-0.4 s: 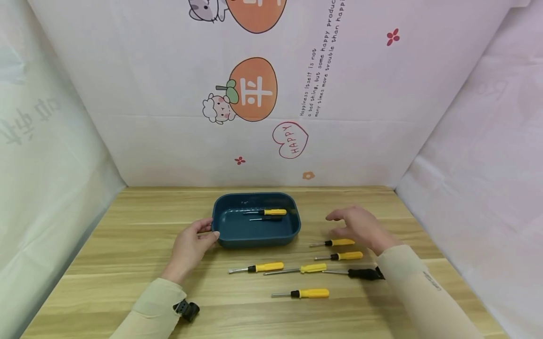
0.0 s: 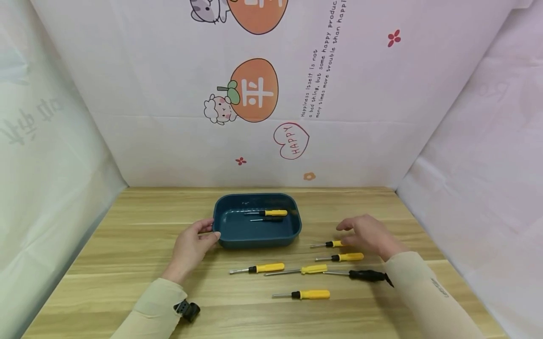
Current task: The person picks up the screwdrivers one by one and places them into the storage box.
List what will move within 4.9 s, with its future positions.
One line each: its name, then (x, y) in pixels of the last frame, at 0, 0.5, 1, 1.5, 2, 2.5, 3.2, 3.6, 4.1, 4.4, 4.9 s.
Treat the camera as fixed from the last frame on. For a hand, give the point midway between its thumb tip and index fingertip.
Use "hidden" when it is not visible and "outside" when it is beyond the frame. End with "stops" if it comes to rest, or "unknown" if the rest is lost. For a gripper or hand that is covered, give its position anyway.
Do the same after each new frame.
small yellow screwdriver with black collar: (334, 244) (334, 244) (335, 243) (334, 244) (334, 243) (332, 240) (328, 228) (330, 226) (321, 221) (310, 219) (293, 217)
right hand: (344, 236) (348, 240) (350, 242) (350, 245) (349, 245) (347, 243) (344, 231) (347, 229) (337, 224) (326, 222) (309, 219)

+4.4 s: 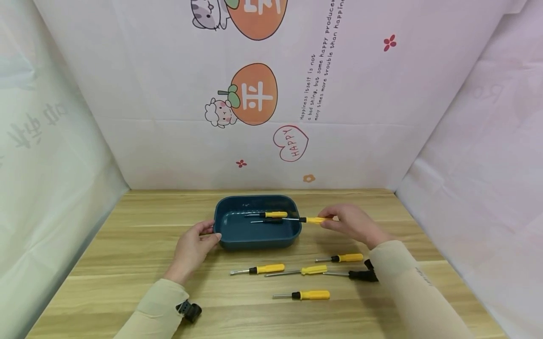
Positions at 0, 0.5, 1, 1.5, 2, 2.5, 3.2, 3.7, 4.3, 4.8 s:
small yellow screwdriver with black collar: (309, 219) (293, 217) (277, 216) (267, 216) (260, 217) (260, 219) (262, 223) stops
right hand: (325, 223) (309, 220) (294, 218) (283, 218) (276, 218) (275, 221) (277, 222) stops

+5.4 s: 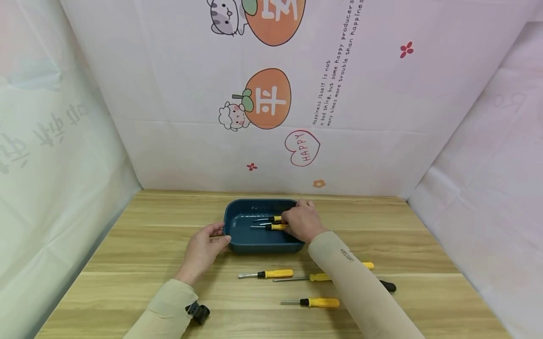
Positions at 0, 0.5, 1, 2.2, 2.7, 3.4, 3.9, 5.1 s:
right hand: (289, 228) (289, 228) (288, 227) (310, 217) (325, 221) (343, 232) (353, 243) (356, 264)

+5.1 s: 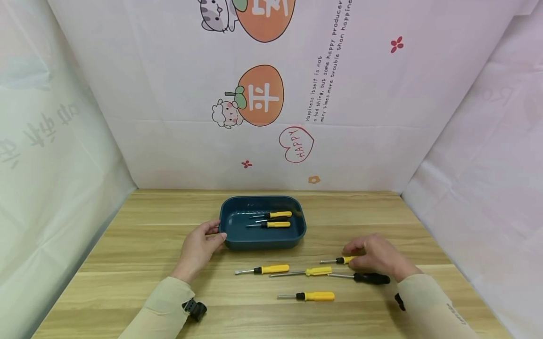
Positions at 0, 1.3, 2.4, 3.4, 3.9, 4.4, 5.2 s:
small yellow screwdriver with black collar: (345, 260) (346, 260) (342, 244) (322, 231) (310, 226) (296, 223) (275, 220)
right hand: (351, 258) (350, 263) (347, 247) (328, 234) (315, 229) (302, 226) (282, 224)

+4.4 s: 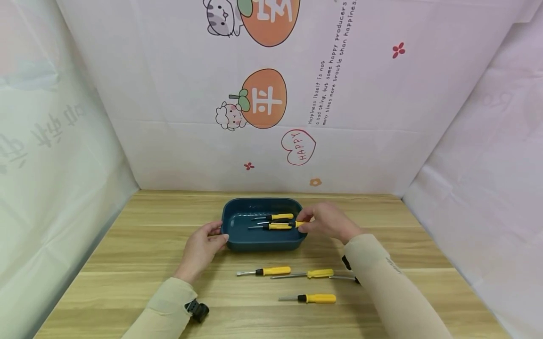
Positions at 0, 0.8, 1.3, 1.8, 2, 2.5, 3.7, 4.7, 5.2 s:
small yellow screwdriver with black collar: (298, 224) (277, 222) (274, 226) (275, 229) stops
right hand: (303, 227) (284, 225) (280, 229) (281, 231) (281, 231) (281, 232) (281, 232) (282, 229) (286, 222)

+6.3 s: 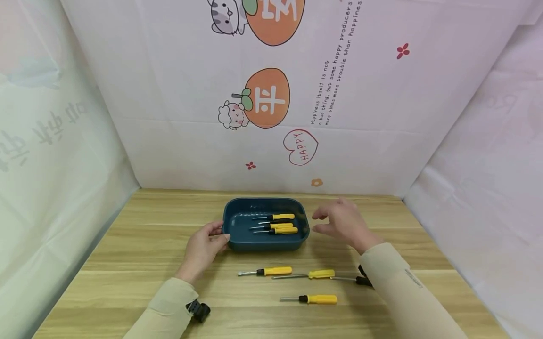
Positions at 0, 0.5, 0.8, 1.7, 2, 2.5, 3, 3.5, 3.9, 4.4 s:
right hand: (319, 223) (331, 234) (339, 241) (357, 265) (359, 272) (364, 279) (366, 285) (369, 287) stops

